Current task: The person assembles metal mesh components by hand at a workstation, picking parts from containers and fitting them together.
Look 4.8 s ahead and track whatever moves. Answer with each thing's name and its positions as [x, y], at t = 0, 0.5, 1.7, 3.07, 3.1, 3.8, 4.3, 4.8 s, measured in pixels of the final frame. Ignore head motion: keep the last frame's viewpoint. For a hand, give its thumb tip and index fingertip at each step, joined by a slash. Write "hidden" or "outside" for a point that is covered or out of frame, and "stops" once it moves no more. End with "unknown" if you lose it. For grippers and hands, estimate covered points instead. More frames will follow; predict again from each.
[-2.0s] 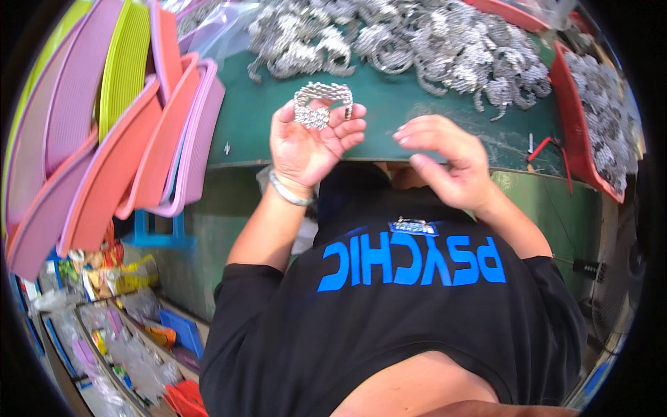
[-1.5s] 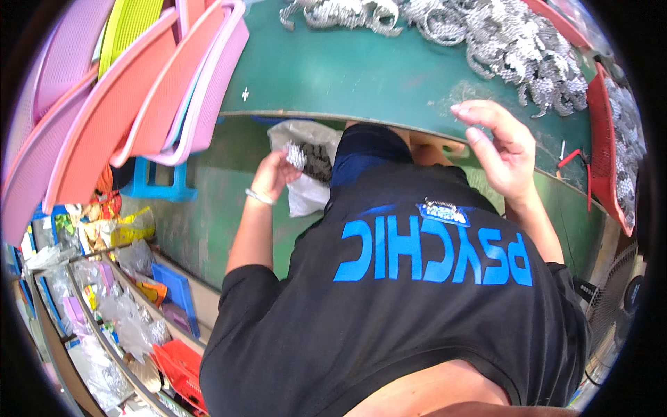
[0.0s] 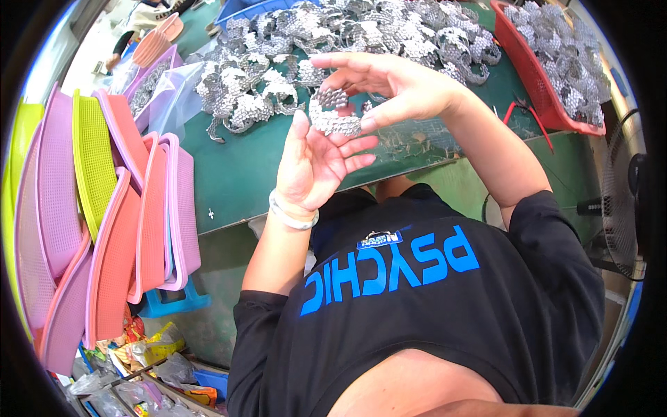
silver metal mesh cuff: [333, 113] [329, 112] [333, 113] [340, 117] [344, 113] [579, 38] hidden hidden
left hand: [297, 111]/[351, 107] [300, 113]/[358, 101] [312, 109]/[374, 99] [314, 110]/[372, 103] [315, 109]/[372, 102] [361, 132]/[393, 140] [372, 143]/[391, 149] [374, 149]/[393, 149]
right hand: [366, 129]/[316, 65] [359, 128]/[335, 78] [362, 117]/[347, 86] stops

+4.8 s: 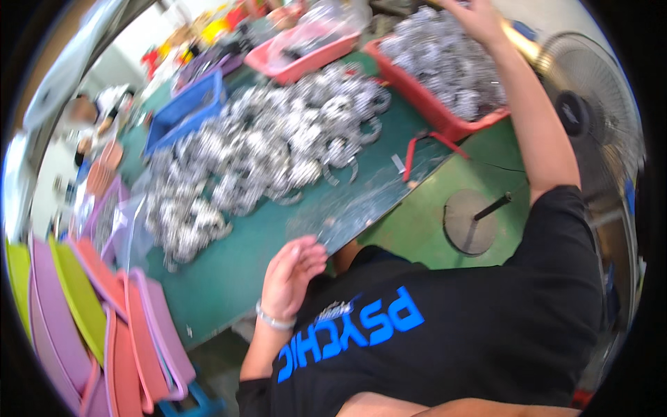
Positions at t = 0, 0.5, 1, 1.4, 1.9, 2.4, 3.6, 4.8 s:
silver metal mesh cuff: hidden hidden [271, 107] [270, 103] [249, 160] [246, 207] [244, 215] [242, 215]
left hand: [293, 249]/[311, 240] [283, 256]/[301, 248] [271, 261]/[289, 253] [270, 257]/[285, 246] [256, 230]/[254, 206] [253, 225]/[233, 197] [245, 233]/[229, 217] [251, 232]/[236, 212]
right hand: outside [301, 110]/[287, 94] [282, 121]/[278, 113] [288, 119]/[287, 110] [270, 170]/[268, 162] [270, 216]/[245, 182] [268, 217]/[250, 191] [266, 219]/[250, 187]

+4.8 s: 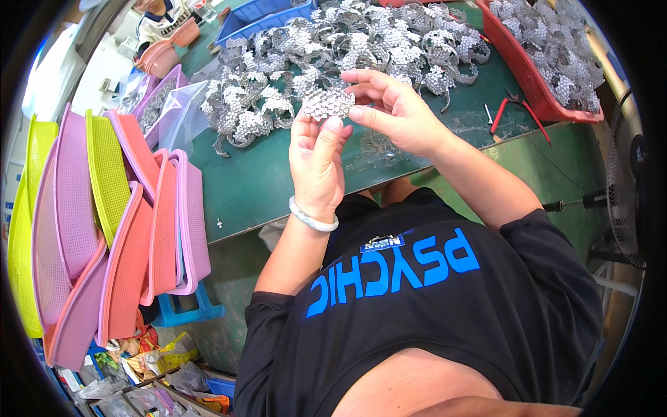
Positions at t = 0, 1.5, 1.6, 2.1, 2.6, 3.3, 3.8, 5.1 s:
silver metal mesh cuff: [327, 103] [317, 110] [317, 111] [325, 118] [330, 108] [331, 105] [330, 104] [341, 110]
left hand: [334, 121]/[319, 100] [292, 126]/[337, 107] [293, 127]/[340, 108] [313, 126]/[347, 116] [297, 122]/[330, 111] [323, 125]/[324, 105] [310, 123]/[329, 105] [327, 122]/[334, 104]
right hand: [354, 113]/[342, 78] [359, 106]/[346, 75] [357, 108]/[344, 76] [352, 120]/[323, 83] [349, 117]/[336, 71] [351, 107]/[339, 73] [357, 111]/[344, 71] [364, 127]/[350, 67]

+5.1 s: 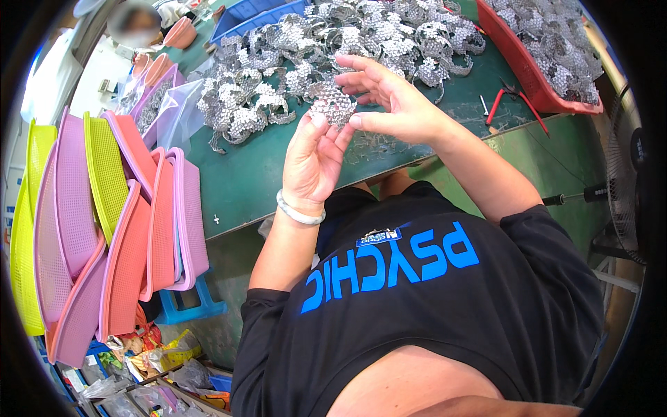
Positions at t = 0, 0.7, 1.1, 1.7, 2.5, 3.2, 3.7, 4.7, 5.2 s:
left hand: [318, 116]/[325, 99] [293, 112]/[338, 105] [300, 112]/[334, 101] [304, 116]/[335, 100] [311, 116]/[340, 109] [310, 115]/[343, 118] [310, 119]/[338, 115] [314, 127]/[335, 115] [325, 131]/[328, 109]

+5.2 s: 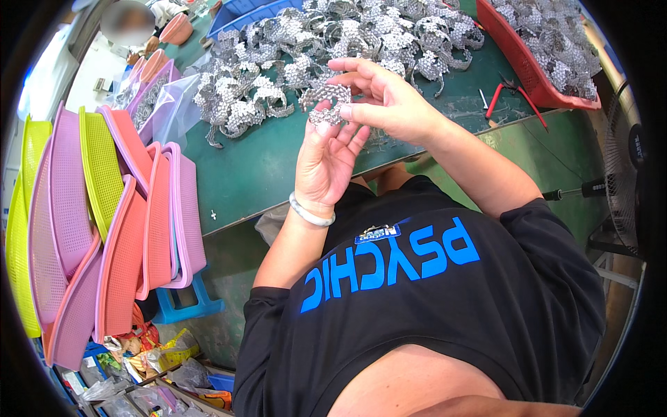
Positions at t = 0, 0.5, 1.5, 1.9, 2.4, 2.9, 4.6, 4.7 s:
silver metal mesh cuff: [325, 103] [312, 105] [311, 105] [322, 106] [325, 107] stops
left hand: [325, 122]/[328, 101] [340, 136]/[277, 94] [339, 136]/[278, 98] [315, 121]/[332, 105] [312, 120]/[336, 108] [305, 119]/[338, 108] [317, 121]/[296, 107] [316, 121]/[296, 108]

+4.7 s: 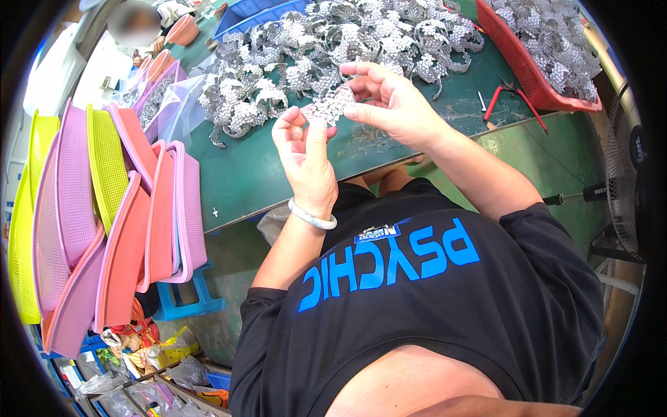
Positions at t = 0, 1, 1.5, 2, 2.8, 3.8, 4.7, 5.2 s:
silver metal mesh cuff: [327, 106] [326, 104] [324, 104] [317, 106] [307, 111] [302, 112] [298, 118] [301, 118]
left hand: [315, 122]/[296, 109] [305, 120]/[298, 114] [300, 120]/[297, 113] [288, 120]/[293, 108] [312, 116]/[304, 108] [276, 121]/[317, 107] [266, 125]/[326, 98] [269, 122]/[330, 99]

